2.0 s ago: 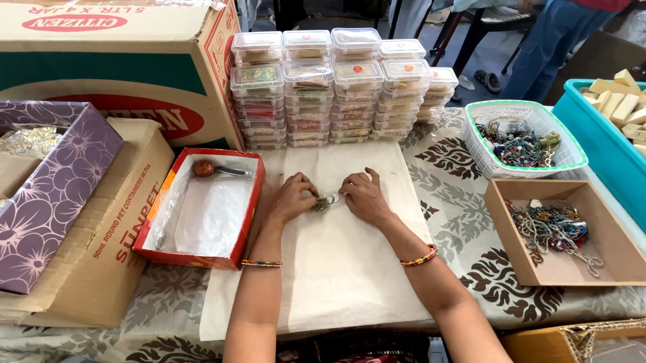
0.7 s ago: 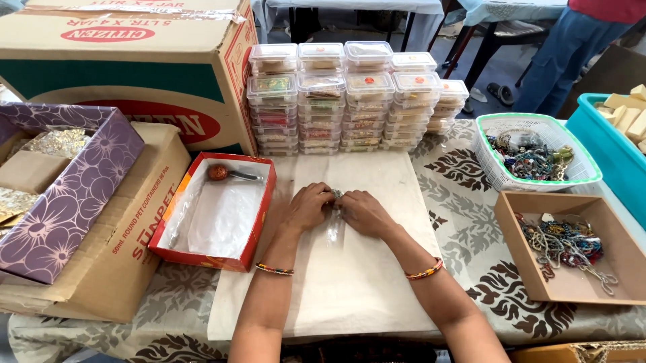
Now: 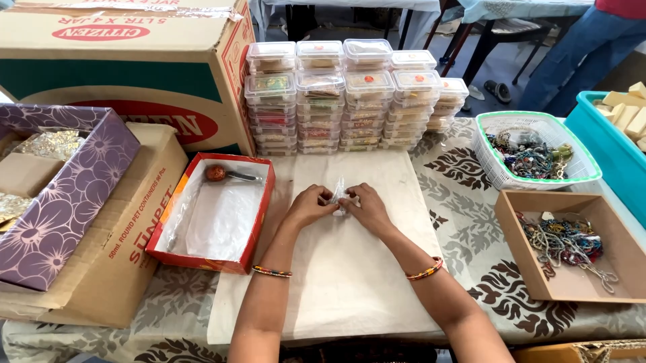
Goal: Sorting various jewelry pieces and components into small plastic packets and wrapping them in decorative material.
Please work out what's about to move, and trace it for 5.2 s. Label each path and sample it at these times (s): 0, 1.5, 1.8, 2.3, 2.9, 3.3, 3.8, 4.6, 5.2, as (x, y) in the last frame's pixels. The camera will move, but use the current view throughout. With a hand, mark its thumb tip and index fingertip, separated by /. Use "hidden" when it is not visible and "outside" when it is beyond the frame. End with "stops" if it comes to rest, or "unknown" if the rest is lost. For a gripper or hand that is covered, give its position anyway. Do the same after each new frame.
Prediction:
small clear plastic packet of jewelry: (339, 199) (337, 200) (338, 193) (340, 208) (341, 203) (348, 202) stops
left hand: (338, 206)/(329, 198) (338, 212)/(326, 191) (338, 204)/(332, 178) (331, 211)/(331, 209) (338, 213)/(334, 196) (339, 210)/(341, 191) (8, 126)/outside (28, 214)/(17, 196) outside
right hand: (342, 201)/(348, 193) (342, 205)/(344, 194) (344, 200)/(340, 191) (349, 216)/(344, 206) (351, 199)/(348, 191) (347, 208)/(347, 195) (350, 201)/(354, 193) stops

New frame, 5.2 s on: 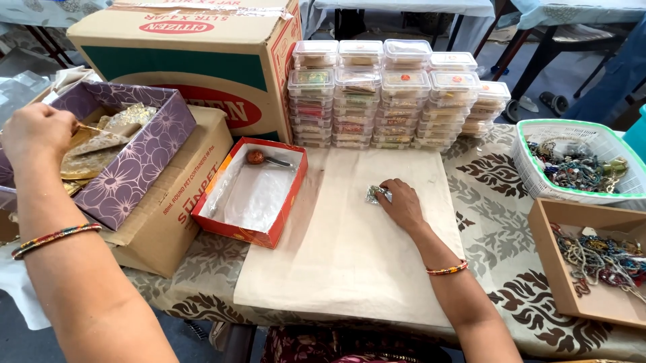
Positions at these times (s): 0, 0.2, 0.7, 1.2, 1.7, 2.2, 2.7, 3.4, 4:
small clear plastic packet of jewelry: (378, 195) (377, 195) (377, 195) (377, 196) (396, 184) (406, 168) (395, 176) (381, 189) (370, 198)
gold patterned drawstring pouch: (96, 149) (99, 150) (105, 132) (206, 53) (361, 187) (353, 175) (354, 176) (364, 173) (369, 198)
left hand: (69, 126)/(66, 125) (91, 134)/(82, 131) (57, 131)/(61, 127) (241, 53)/(236, 54) (378, 227)/(372, 201) (371, 196)/(371, 195) (367, 194)/(372, 188) (373, 206)/(380, 178) (356, 174)/(351, 171)
right hand: (378, 193)/(382, 187) (378, 194)/(382, 187) (378, 194)/(382, 187) (376, 196)/(381, 181) (390, 185)/(401, 174) (409, 170)/(415, 168) (398, 176)/(405, 174) (388, 188)/(386, 180) (382, 203)/(381, 185)

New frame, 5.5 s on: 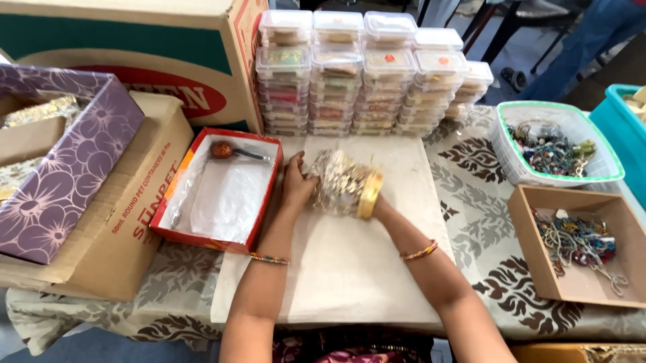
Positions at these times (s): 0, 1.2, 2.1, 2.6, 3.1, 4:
gold patterned drawstring pouch: (344, 185) (355, 183) (341, 171) (341, 165) (351, 159) (355, 190)
left hand: (315, 177)/(306, 154) (330, 177)/(333, 180) (314, 165)/(318, 158) (337, 188)/(331, 165) (345, 193)/(346, 178) (321, 197)/(326, 187)
right hand: (351, 175)/(341, 169) (348, 181)/(338, 173) (361, 166)/(378, 136) (367, 158)/(367, 149) (345, 152)/(358, 138) (377, 210)/(377, 197)

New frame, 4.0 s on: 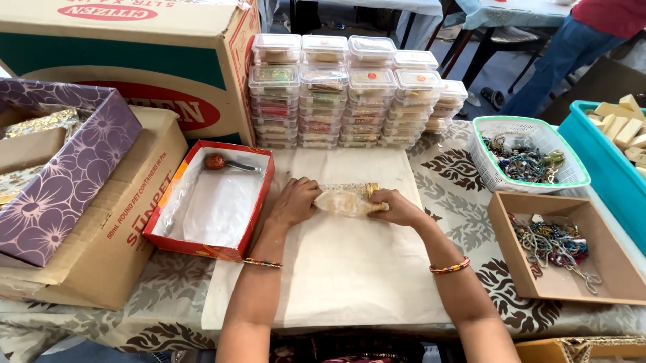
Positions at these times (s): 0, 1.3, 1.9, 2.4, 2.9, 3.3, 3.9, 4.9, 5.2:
gold patterned drawstring pouch: (348, 200) (342, 209) (341, 209) (344, 207) (340, 199) (343, 193) (354, 183) (351, 197) (353, 193)
left hand: (316, 207)/(321, 197) (317, 210)/(317, 202) (315, 211)/(320, 200) (314, 218)/(321, 200) (315, 193)/(316, 190) (317, 196)/(316, 186) (324, 183)/(318, 184) (316, 202)/(322, 202) (330, 198)/(319, 197)
right hand: (370, 219)/(370, 207) (333, 213)/(330, 195) (335, 239)/(330, 222) (357, 194)/(352, 190) (355, 241)/(342, 184) (371, 201)/(365, 196) (373, 182)/(372, 182) (380, 210)/(376, 203) (374, 194)/(376, 192)

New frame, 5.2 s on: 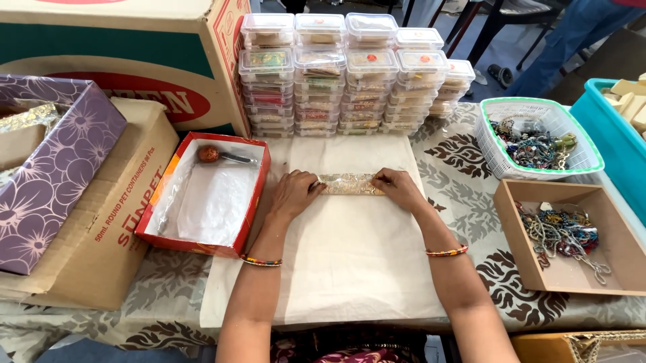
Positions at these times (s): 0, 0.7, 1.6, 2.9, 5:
gold patterned drawstring pouch: (350, 185) (358, 180) (345, 179) (348, 174) (336, 177)
left hand: (326, 190)/(315, 190) (325, 192)/(326, 183) (340, 193)/(344, 172) (342, 187)/(338, 169) (341, 188)/(330, 183)
right hand: (372, 185)/(374, 183) (380, 175)/(383, 168) (347, 197)/(341, 192) (356, 182)/(349, 180) (636, 225)/(644, 205)

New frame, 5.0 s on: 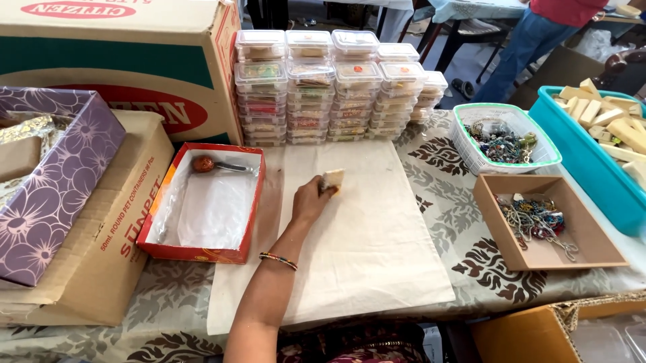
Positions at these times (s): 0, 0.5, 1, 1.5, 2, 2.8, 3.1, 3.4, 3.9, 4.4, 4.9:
gold patterned drawstring pouch: (332, 180) (306, 164) (363, 162) (362, 175) (357, 165) (359, 166) (356, 171) (351, 174) (366, 161) (348, 174) (338, 190)
small clear plastic lidded box: hidden (350, 195) (349, 192) (323, 177) (336, 181) (339, 183) (336, 182) (337, 182) (346, 188) (335, 187) (340, 188)
left hand: (337, 190)/(326, 186) (314, 168)/(305, 165) (353, 199)/(337, 164) (332, 186)/(310, 162) (330, 188)/(319, 170) (335, 185)/(321, 175) (331, 182)/(323, 170) (342, 185)/(335, 171) (344, 198)/(333, 175) (330, 208)/(323, 163) (328, 212)/(328, 173)
right hand: (597, 209)/(601, 192) (349, 179)/(349, 170) (362, 167)/(358, 163) (363, 175)/(354, 173) (364, 171)/(367, 164) (362, 179)/(364, 171) (360, 181)/(363, 178) (346, 192)/(356, 180) (365, 173)/(371, 172) (359, 181)/(360, 172) (355, 199)/(349, 195)

